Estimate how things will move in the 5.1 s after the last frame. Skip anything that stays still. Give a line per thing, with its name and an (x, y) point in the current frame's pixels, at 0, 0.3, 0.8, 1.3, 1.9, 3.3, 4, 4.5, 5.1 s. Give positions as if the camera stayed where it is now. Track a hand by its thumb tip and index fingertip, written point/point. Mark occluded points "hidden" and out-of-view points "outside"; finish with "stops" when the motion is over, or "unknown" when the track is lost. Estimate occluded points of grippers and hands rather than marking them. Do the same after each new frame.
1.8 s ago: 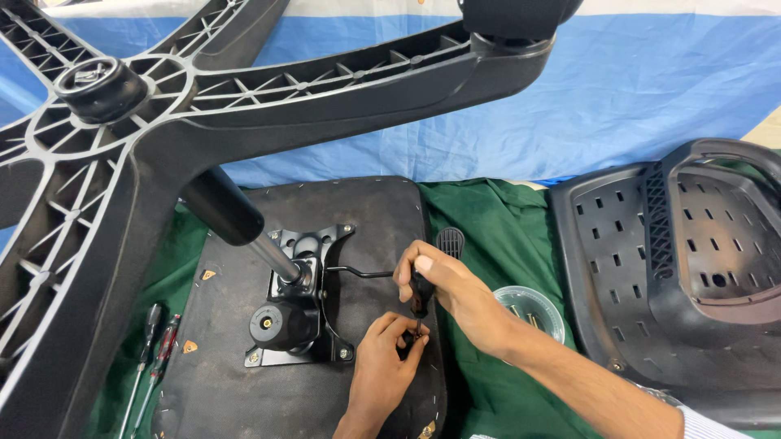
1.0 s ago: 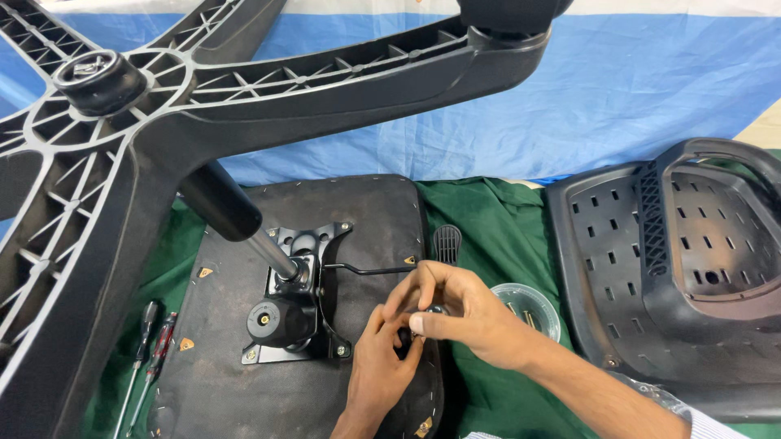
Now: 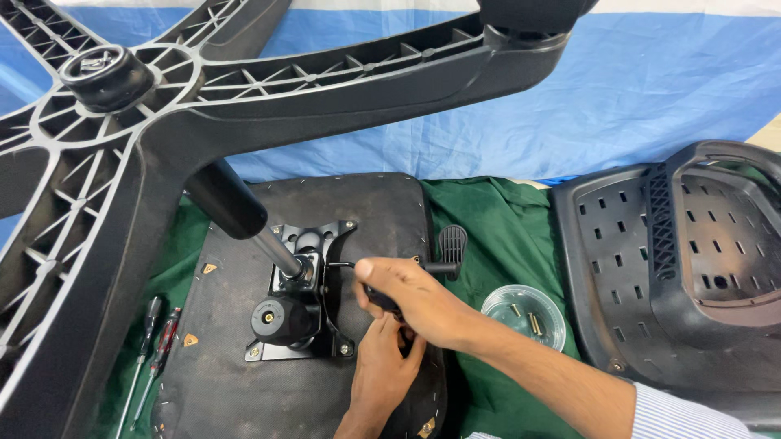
black-handled screwdriver: (384, 304) (397, 281) (428, 279) (436, 318) (391, 343) (451, 293) (438, 320) (425, 276) (432, 290)
left hand: (424, 333)/(407, 330) (427, 331)/(417, 329) (429, 342)/(421, 333) (426, 333)/(418, 322) (415, 333)/(395, 322) (412, 322)/(423, 293) (461, 310)/(462, 281) (438, 267)/(441, 249) (423, 240)/(440, 281)
right hand: (362, 265)/(366, 307) (389, 239)/(368, 266) (428, 240)/(423, 252) (428, 301)/(453, 295) (389, 337)/(387, 360) (443, 274)/(439, 280) (434, 295)/(416, 283) (461, 271)/(413, 291) (425, 343)/(424, 331)

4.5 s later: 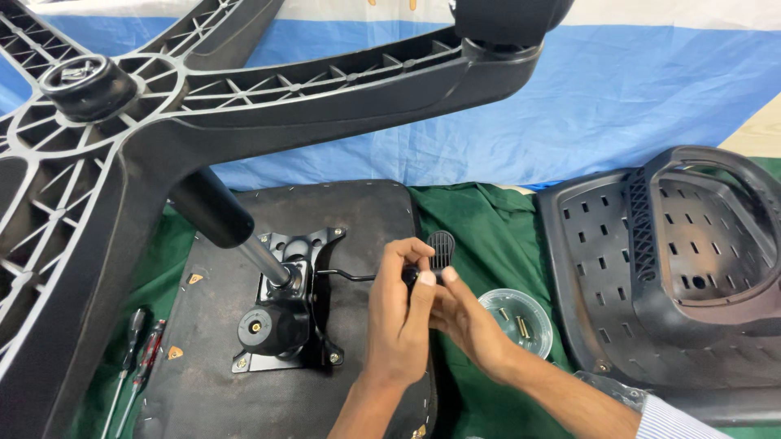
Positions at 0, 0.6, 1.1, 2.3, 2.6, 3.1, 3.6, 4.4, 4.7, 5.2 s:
black-handled screwdriver: (412, 279) (420, 293) (425, 287) (409, 282) (425, 286) (426, 285) (409, 294) (422, 296) (424, 302) (416, 303)
left hand: (425, 269)/(428, 252) (411, 244)/(428, 284) (454, 272)/(433, 268) (421, 264)/(416, 266) (417, 255)/(437, 273) (404, 242)/(441, 283) (393, 257)/(428, 275) (412, 278)/(428, 312) (417, 287)/(432, 308) (404, 284)/(422, 316)
right hand: (449, 275)/(402, 295) (415, 348)/(415, 335) (418, 343)/(408, 323) (412, 350)/(414, 328) (412, 349)/(420, 334) (429, 323)/(434, 306) (421, 307)/(388, 280) (403, 308)/(420, 281) (394, 310)/(407, 301) (413, 282)/(406, 303)

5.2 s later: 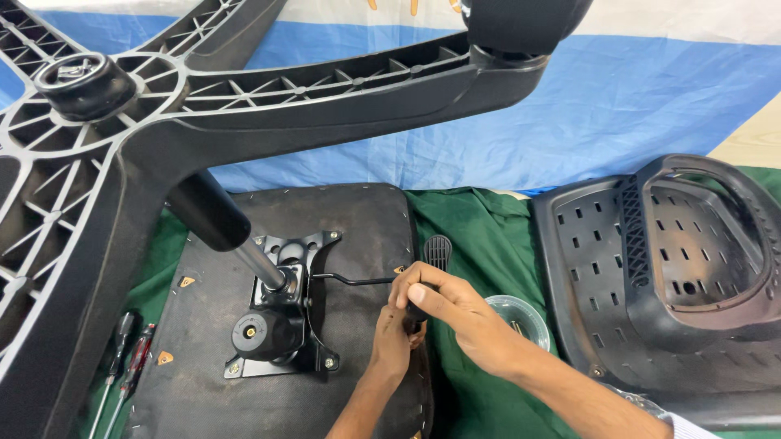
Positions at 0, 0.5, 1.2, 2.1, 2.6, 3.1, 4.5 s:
left hand: (401, 290)/(419, 322) (412, 316)/(407, 327) (403, 344)/(401, 332) (412, 351)/(404, 330) (409, 352)/(405, 337) (414, 341)/(399, 335) (414, 345)/(405, 335)
right hand: (414, 290)/(406, 310) (411, 289)/(414, 306) (416, 291)/(399, 309) (397, 287)/(400, 304) (403, 297)/(391, 299) (389, 317)/(411, 309) (430, 266)/(406, 289)

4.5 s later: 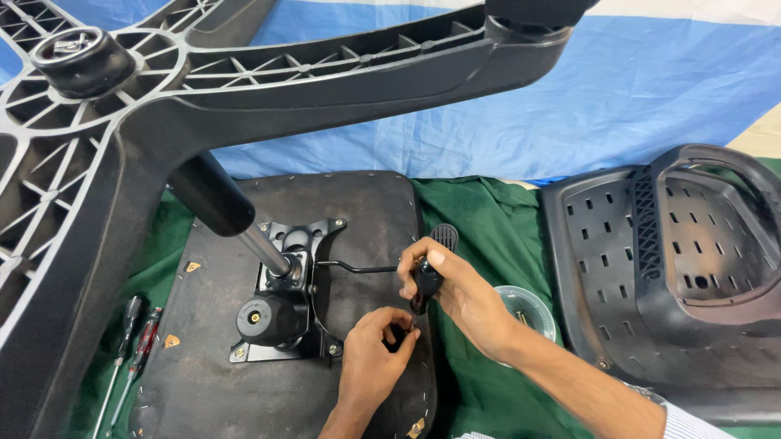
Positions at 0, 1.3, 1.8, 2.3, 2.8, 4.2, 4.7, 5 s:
black-handled screwdriver: (425, 287) (412, 304) (427, 300) (424, 295) (418, 311) (400, 318) (423, 294) (408, 280)
left hand: (417, 333)/(408, 323) (407, 330)/(399, 306) (418, 337)/(410, 317) (412, 338)/(410, 320) (416, 340)/(407, 318) (412, 339)/(403, 328) (386, 297)/(394, 279) (428, 261)/(425, 251)
right hand: (435, 254)/(410, 276) (417, 278)/(400, 298) (411, 292)/(421, 293) (436, 267)/(416, 287) (421, 288)/(421, 288) (387, 313)/(392, 309) (408, 279)/(409, 279) (415, 315)/(398, 286)

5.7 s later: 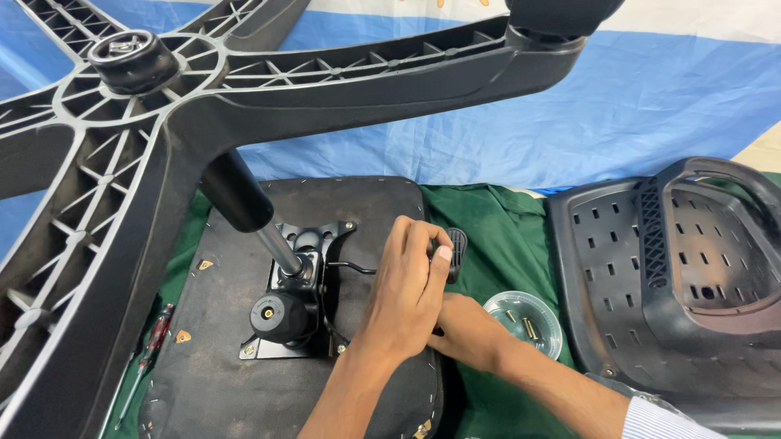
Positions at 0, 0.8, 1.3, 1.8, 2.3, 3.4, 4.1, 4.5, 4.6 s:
black-handled screwdriver: (433, 254) (463, 280) (425, 278) (432, 300) (434, 295) (420, 278) (456, 276) (445, 292) (423, 307)
left hand: (443, 246)/(442, 242) (455, 253)/(478, 266) (404, 228)/(441, 276) (417, 278)/(437, 290) (426, 329)/(422, 320) (422, 332)/(426, 322) (422, 341)/(424, 324) (425, 333)/(419, 323) (423, 335)/(414, 318)
right hand: (422, 335)/(423, 323) (435, 337)/(439, 328) (453, 300)/(437, 230) (448, 306)/(411, 292) (434, 302)/(432, 268) (426, 245)/(405, 269) (430, 270)/(453, 267) (449, 267)/(426, 292) (428, 285)/(409, 314)

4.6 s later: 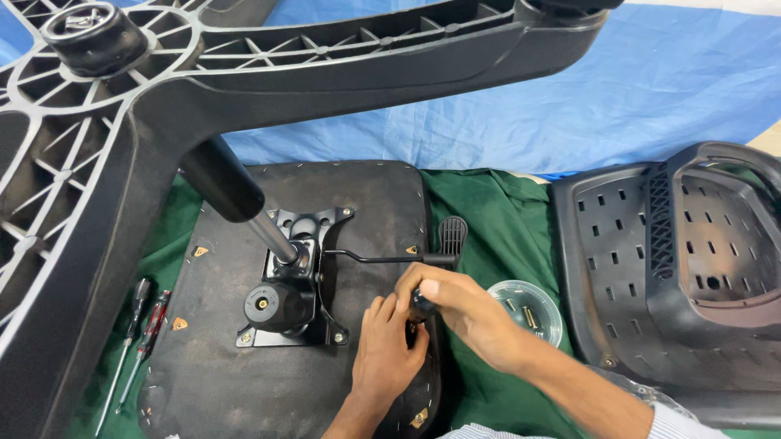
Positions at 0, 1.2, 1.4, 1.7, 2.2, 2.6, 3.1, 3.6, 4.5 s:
black-handled screwdriver: (420, 305) (423, 292) (428, 291) (433, 294) (414, 306) (421, 297) (413, 311) (418, 304) (510, 266)
left hand: (421, 328)/(412, 311) (424, 323)/(414, 316) (423, 322)/(414, 318) (420, 324)/(411, 311) (417, 327)/(409, 322) (417, 330)/(415, 320) (420, 327)/(411, 316) (423, 326)/(419, 320) (417, 328)/(409, 328)
right hand: (426, 283)/(406, 311) (428, 270)/(412, 284) (430, 269)/(421, 277) (412, 289)/(428, 286) (415, 298)/(401, 312) (401, 293)/(416, 288) (412, 291)/(401, 313) (404, 300)/(399, 301) (480, 284)/(494, 280)

